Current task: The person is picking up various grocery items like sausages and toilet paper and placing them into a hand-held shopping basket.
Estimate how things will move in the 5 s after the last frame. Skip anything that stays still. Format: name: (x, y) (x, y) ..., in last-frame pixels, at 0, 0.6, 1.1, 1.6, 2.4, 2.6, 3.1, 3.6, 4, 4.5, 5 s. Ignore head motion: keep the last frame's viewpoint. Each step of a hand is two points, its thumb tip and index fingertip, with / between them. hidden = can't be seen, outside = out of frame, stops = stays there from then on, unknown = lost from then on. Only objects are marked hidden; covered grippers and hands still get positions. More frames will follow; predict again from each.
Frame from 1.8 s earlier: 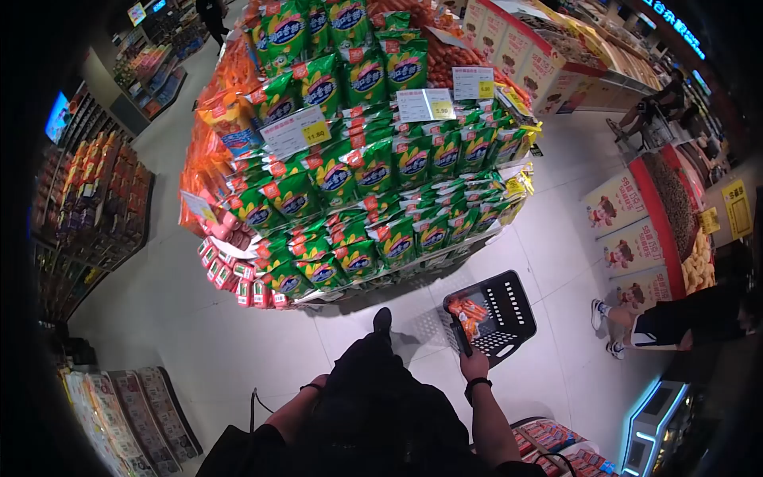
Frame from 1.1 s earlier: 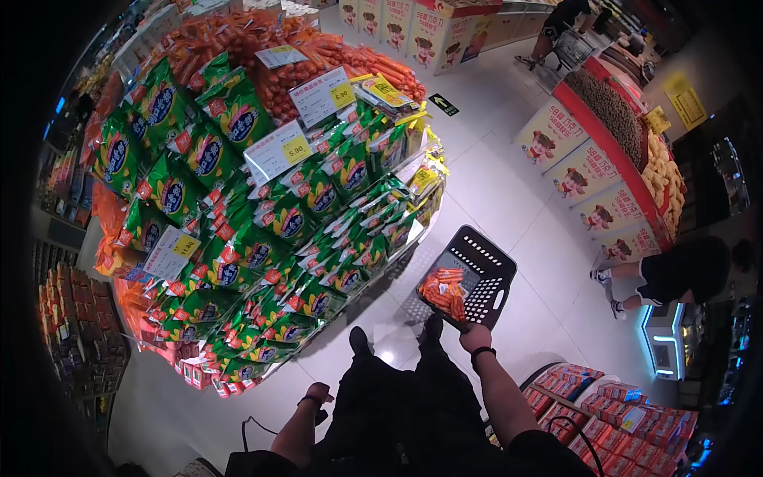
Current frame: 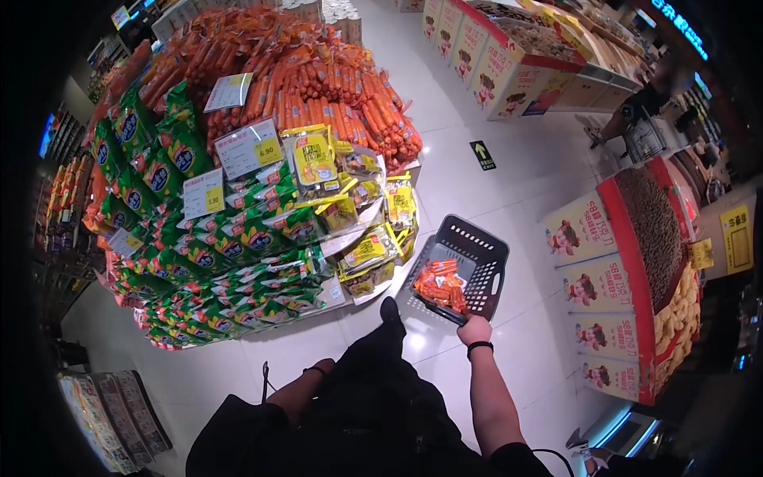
black plastic shopping basket: (460, 271) (469, 236) (466, 223) (465, 217) stops
yellow sausage pack: (314, 157) (314, 157) (314, 157) (314, 157) (309, 160) (303, 157) (314, 137) (398, 208) (454, 206) (450, 196) (405, 192)
left hand: (339, 368)/(337, 370) (375, 341)/(375, 341) (417, 340)/(414, 343) (426, 347)/(421, 350) (384, 349)/(375, 351) (381, 360)/(375, 359) (360, 350)/(359, 347) (400, 234)/(389, 220) (454, 216)/(444, 209) (451, 222)/(443, 219) (434, 248)/(429, 245)
right hand: (464, 328)/(464, 323) (492, 272)/(491, 269) (501, 246)/(503, 246) (495, 237)/(486, 221) (325, 167)/(335, 161) (311, 168)/(327, 167) (337, 143)/(326, 146) (423, 218)/(407, 205) (467, 203)/(453, 206) (457, 189)/(450, 198) (408, 189)/(406, 197)

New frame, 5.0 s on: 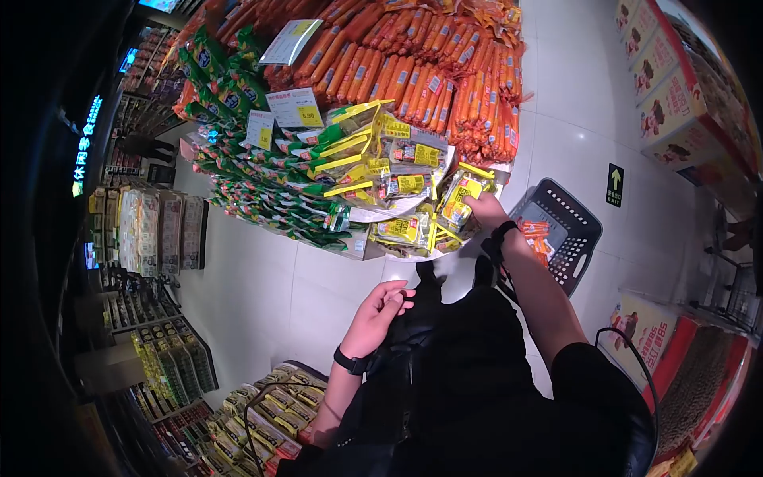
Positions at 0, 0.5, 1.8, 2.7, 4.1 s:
yellow sausage pack: (463, 198) (473, 208) (341, 141) (336, 143) (342, 139)
left hand: (399, 296)/(406, 285) (378, 300)/(386, 287) (322, 277)/(328, 265) (317, 266)/(325, 256) (426, 282)/(434, 274)
right hand: (465, 197)/(462, 203) (480, 203)/(476, 209) (331, 140)/(336, 151) (325, 142)/(343, 140) (511, 293)/(521, 303)

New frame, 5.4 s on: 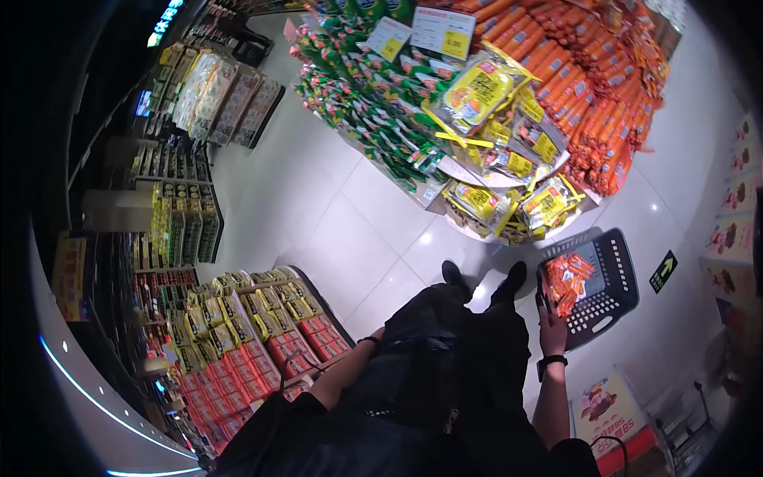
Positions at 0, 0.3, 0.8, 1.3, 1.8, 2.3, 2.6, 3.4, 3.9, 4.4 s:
black plastic shopping basket: (587, 286) (587, 287) (586, 287) (551, 292) (525, 305) (487, 301) (468, 292) (433, 281) (439, 282) (463, 300)
left hand: (392, 328)/(396, 330) (392, 326)/(396, 329) (364, 316)/(367, 314) (349, 318)/(354, 320) (329, 261)/(334, 262) (324, 192)/(327, 195) (320, 181)/(324, 181) (291, 198)/(291, 201) (304, 180)/(307, 181) (314, 187)/(316, 189)
right hand: (543, 309)/(544, 324) (541, 302)/(540, 316) (517, 296)/(528, 315) (448, 303)/(464, 322) (429, 315)/(440, 315) (389, 294)/(399, 295) (371, 274)/(381, 277) (350, 249)/(357, 254) (356, 257)/(361, 263) (377, 273)/(385, 282)

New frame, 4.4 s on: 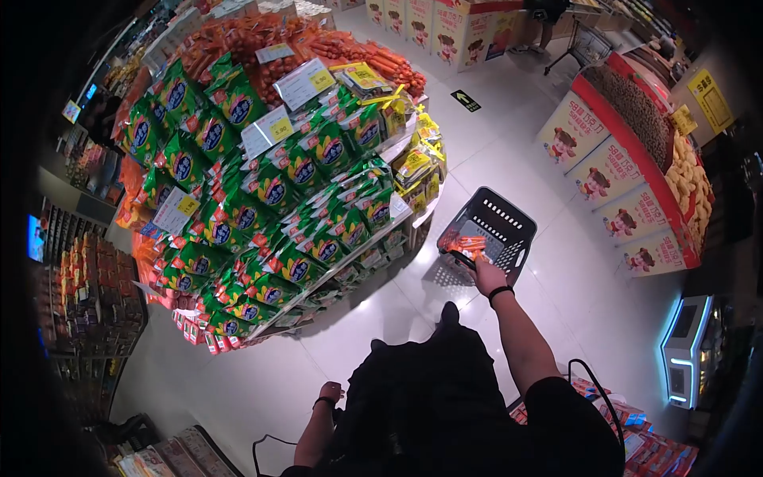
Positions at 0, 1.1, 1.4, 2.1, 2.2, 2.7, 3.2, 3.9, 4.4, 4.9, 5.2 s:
black plastic shopping basket: (489, 236) (508, 135) (497, 116) (462, 75) (456, 70) (419, 49) (391, 38) (366, 26) (353, 32) stops
left hand: (341, 383)/(343, 384) (452, 281)/(449, 285) (461, 240)/(459, 246) unknown
right hand: (470, 271)/(480, 265) (529, 161)/(527, 159) (523, 140)/(522, 139) (485, 82)/(483, 84) (479, 75)/(477, 78) (442, 49)/(442, 51) (412, 36)/(413, 37) (383, 20)/(382, 20) (371, 23)/(370, 23) (336, 6)/(330, 8) (329, 9)/(323, 11)

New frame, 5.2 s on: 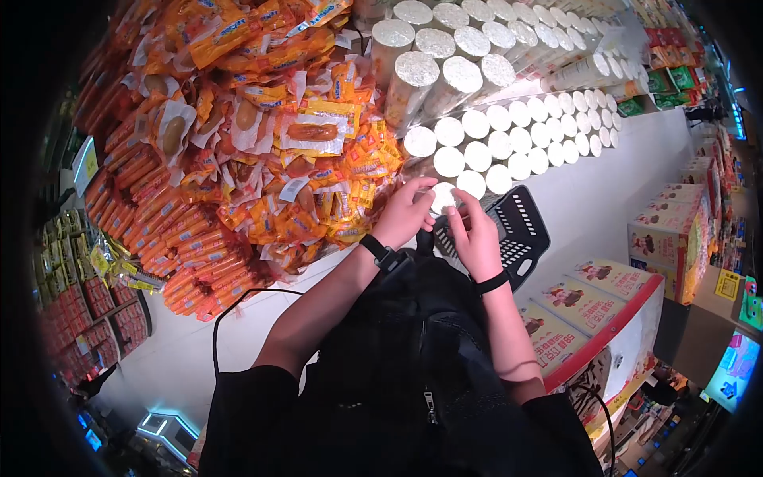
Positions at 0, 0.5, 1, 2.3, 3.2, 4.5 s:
right hand: (453, 213)/(459, 194) (447, 210)/(452, 186) (447, 210)/(450, 189) (445, 211)/(451, 192) (448, 211)/(453, 189) (446, 228)/(448, 205)

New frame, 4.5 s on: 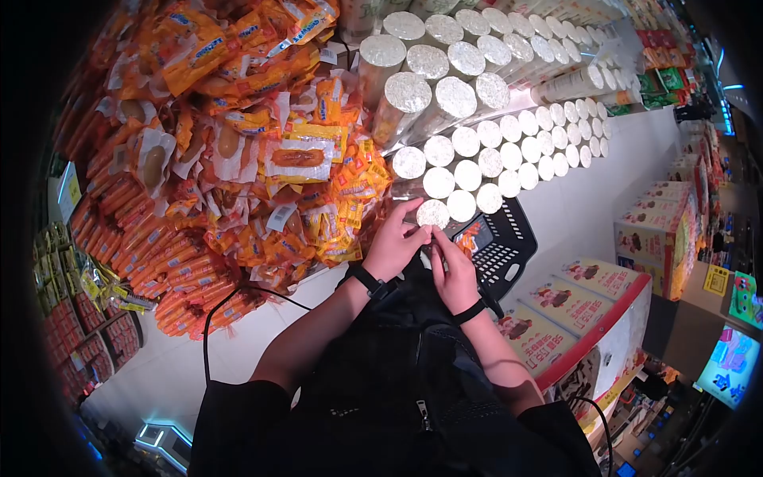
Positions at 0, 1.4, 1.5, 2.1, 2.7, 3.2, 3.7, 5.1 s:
black plastic shopping basket: (495, 247) (495, 247) (502, 245) (531, 228) (539, 217) (537, 211) (538, 217) (489, 252)
left hand: (427, 228)/(421, 203) (421, 218)/(415, 203) (420, 220)/(411, 206) (403, 298)/(399, 304) (435, 269)/(429, 271) (455, 268)/(450, 271) (459, 346)/(456, 349) (398, 416)/(398, 416)
right hand: (436, 251)/(438, 229) (484, 291)/(502, 278) (484, 298)/(494, 292) (521, 270)/(519, 269) (529, 255)/(529, 251) (531, 254)/(531, 254) (536, 251)/(536, 249) (471, 293)/(476, 287)

